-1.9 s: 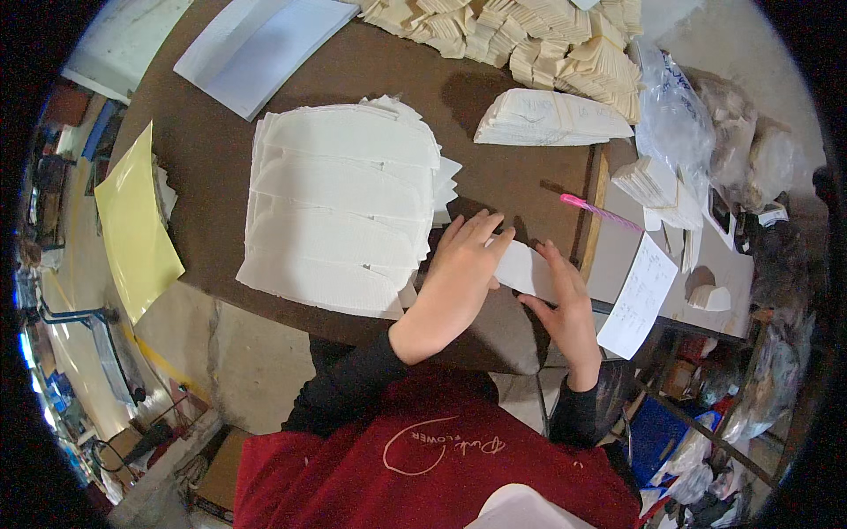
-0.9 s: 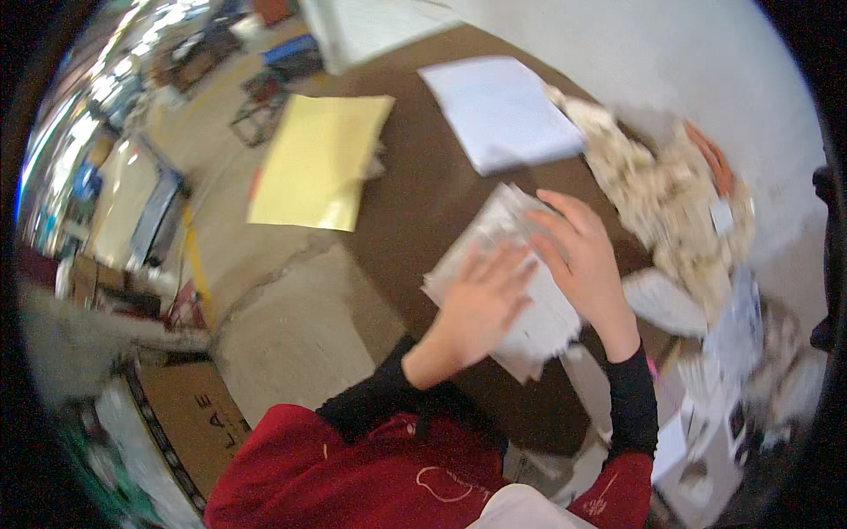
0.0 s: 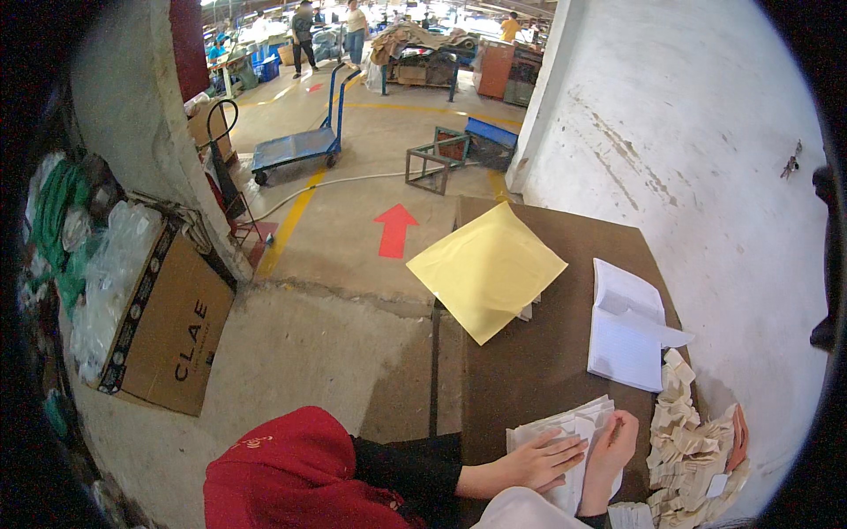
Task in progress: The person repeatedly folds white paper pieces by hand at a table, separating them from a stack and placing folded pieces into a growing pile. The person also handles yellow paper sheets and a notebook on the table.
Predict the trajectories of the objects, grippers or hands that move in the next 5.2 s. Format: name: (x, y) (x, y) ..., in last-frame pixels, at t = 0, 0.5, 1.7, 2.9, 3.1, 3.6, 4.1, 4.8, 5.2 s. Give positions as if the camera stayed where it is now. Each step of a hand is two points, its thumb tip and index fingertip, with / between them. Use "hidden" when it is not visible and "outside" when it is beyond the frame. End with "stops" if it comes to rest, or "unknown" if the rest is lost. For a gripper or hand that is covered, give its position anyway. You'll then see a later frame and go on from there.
bunch of white curved paper pieces: hidden hidden outside (511, 441) (515, 450) (516, 453) (529, 455) (525, 456) (527, 481)
left hand: (561, 482)/(582, 456) (562, 481)/(582, 454) (560, 483)/(580, 449) (535, 414)/(542, 427) (543, 428)/(547, 436) (544, 438)/(548, 442) (558, 448)/(562, 452) (557, 440)/(563, 456) (568, 459)/(571, 468)
right hand: (613, 421)/(615, 416) (634, 437)/(629, 442) (668, 509)/(676, 500) (687, 498)/(676, 494) unknown

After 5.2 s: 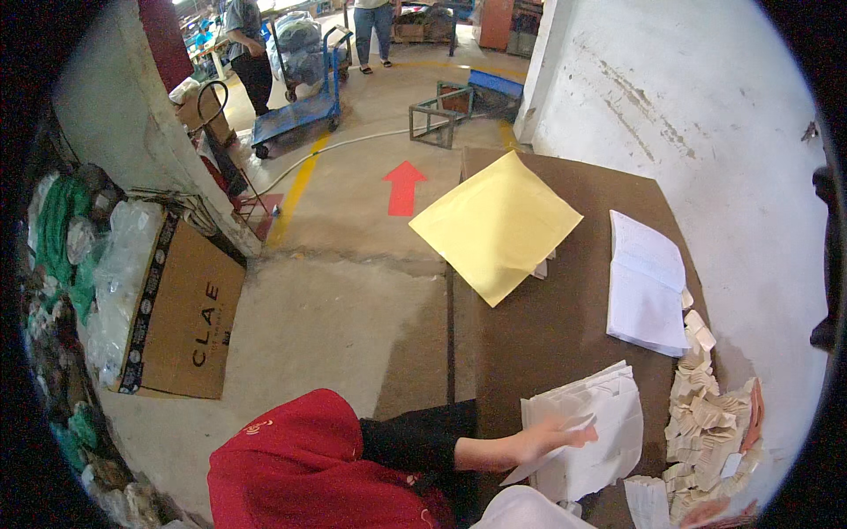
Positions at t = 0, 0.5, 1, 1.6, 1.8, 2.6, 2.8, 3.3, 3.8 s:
bunch of white curved paper pieces: (545, 450) (559, 471) (556, 468) (553, 466) (553, 466) (545, 460) (518, 424) (518, 407) (522, 408)
left hand: (587, 427)/(590, 435) (579, 438)/(581, 483) (563, 409)/(580, 452) (566, 425)/(578, 466) (566, 426)/(575, 468) (559, 423)/(570, 463) (527, 379)/(559, 405) (520, 359)/(557, 393) (531, 365)/(562, 396)
right hand: (684, 478)/(710, 463) (591, 464)/(624, 429) (601, 460)/(613, 446) (590, 453)/(605, 435) (586, 453)/(598, 436) (590, 446)/(613, 428) (592, 423)/(604, 408) (572, 412)/(586, 394) (578, 417)/(587, 418)

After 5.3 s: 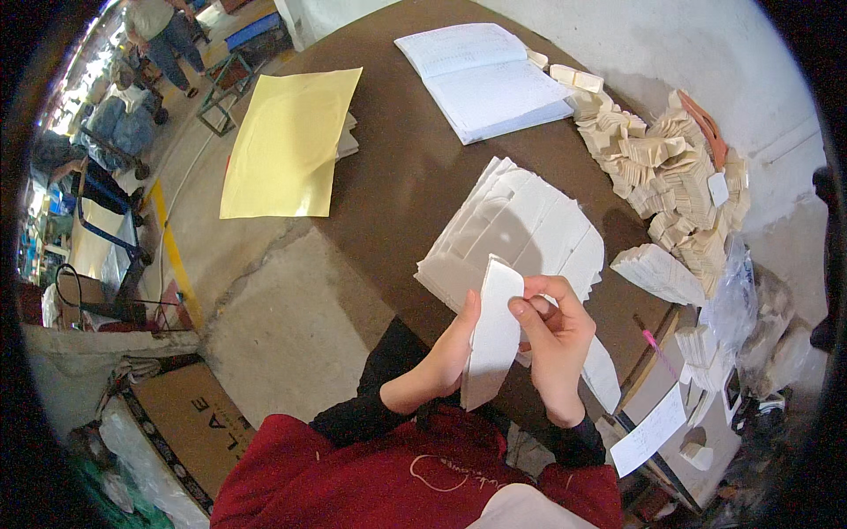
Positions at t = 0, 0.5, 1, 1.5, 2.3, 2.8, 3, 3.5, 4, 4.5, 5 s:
bunch of white curved paper pieces: (492, 331) (490, 327) (480, 342) (485, 349) (481, 361) (474, 358) (402, 324) (376, 316) (394, 314) (463, 323) (499, 333)
white paper strip: hidden hidden hidden hidden hidden hidden hidden (478, 296) (599, 357) (554, 409) (564, 434)
left hand: (464, 282)/(517, 286) (473, 289)/(519, 293) (468, 294)/(513, 311) (491, 316)/(516, 342) (489, 327)/(518, 361) (449, 313)/(506, 360) (358, 282)/(434, 300) (331, 272)/(403, 278) (350, 271)/(425, 269) (430, 270)/(513, 294) (472, 278)/(537, 288)
right hand: (514, 303)/(522, 285) (523, 298)/(535, 282) (501, 319)/(502, 302) (509, 317)/(526, 302) (516, 330)/(527, 322) (520, 297)/(526, 283) (488, 309)/(504, 278) (481, 318)/(502, 293) (606, 348)/(619, 348) (559, 419)/(563, 413) (564, 439)/(567, 439)

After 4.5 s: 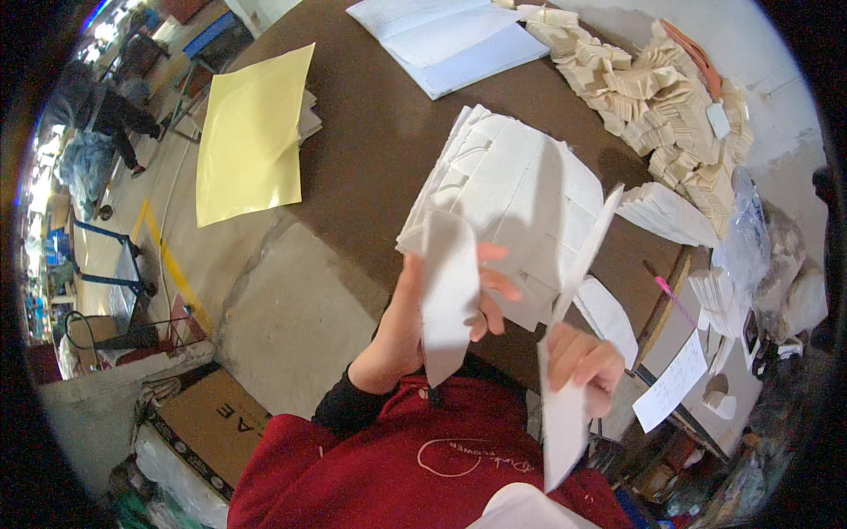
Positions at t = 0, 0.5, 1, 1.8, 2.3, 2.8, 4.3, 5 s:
bunch of white curved paper pieces: (449, 294) (493, 298) (478, 283) (469, 288) (383, 257) (251, 254) (410, 300) (468, 302)
white paper strip: (562, 377) (575, 405) (442, 423) (435, 427) (481, 416) (647, 354) hidden hidden
left hand: (401, 241)/(503, 253) (452, 242)/(530, 242) (421, 245)/(511, 238) (390, 267)/(485, 233) (305, 221)/(360, 187) (186, 270)/(209, 199) (321, 282)/(419, 241) (470, 239)/(508, 216)
right hand: (569, 388)/(573, 381) (576, 411)/(579, 412) (468, 415)/(436, 407) (465, 419)/(437, 411) (508, 421)/(513, 407) (656, 346)/(665, 332) (512, 314)/(556, 254) (623, 203)/(602, 197)

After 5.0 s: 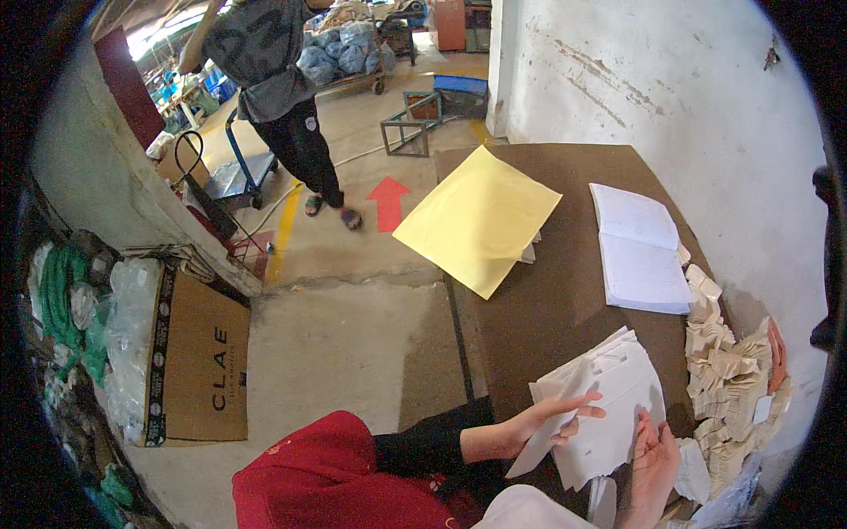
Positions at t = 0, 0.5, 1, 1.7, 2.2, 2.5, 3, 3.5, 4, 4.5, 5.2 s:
bunch of white curved paper pieces: (540, 434) (544, 437) (538, 436) (542, 432) (549, 444) (539, 422) (540, 424) (531, 424) (529, 420) (544, 412) hidden
left hand: (580, 395)/(600, 396) (581, 405)/(597, 405) (576, 399)/(595, 406) (581, 401)/(599, 407) (581, 405)/(594, 403) (563, 392)/(577, 385) (565, 395)/(578, 387) (550, 379)/(575, 398) (547, 372)/(577, 398) (591, 392)/(601, 369) (634, 319)/(655, 285)
right hand: (669, 427)/(657, 417) (658, 421)/(654, 412) (599, 414)/(624, 388) (638, 430)/(641, 411) (645, 406)/(637, 404) (624, 390)/(621, 410) (607, 393)/(614, 411) (605, 409)/(610, 433) (603, 414)/(603, 437) (615, 387)/(620, 404) (613, 383)/(611, 402)

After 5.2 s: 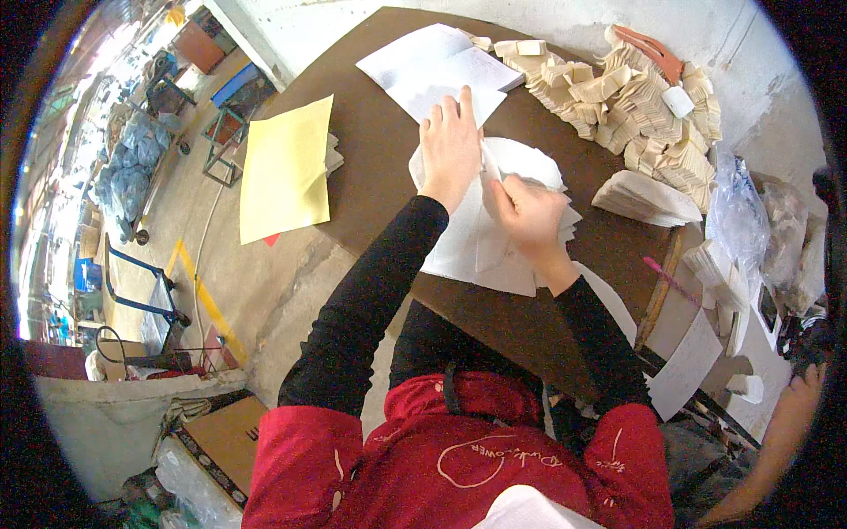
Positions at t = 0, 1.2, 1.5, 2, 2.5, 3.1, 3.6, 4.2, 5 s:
bunch of white curved paper pieces: hidden (454, 235) (460, 236) (471, 240) (473, 241) (466, 243) (455, 232) (452, 239) (611, 310)
left hand: (473, 129)/(461, 89) (421, 183)/(495, 174) (445, 195)/(488, 188) (427, 207)/(485, 196) (410, 213)/(493, 190) (414, 212)/(490, 204) (394, 223)/(462, 189) (392, 221)/(445, 184) (528, 282)/(533, 254)
right hand: (490, 191)/(507, 207) (475, 242)/(479, 195) (480, 233)/(482, 198) (499, 242)/(498, 220) (508, 243)/(506, 221) (494, 247)/(493, 223) (470, 281)/(502, 228) (473, 297)/(502, 242) (654, 337)/(653, 321)

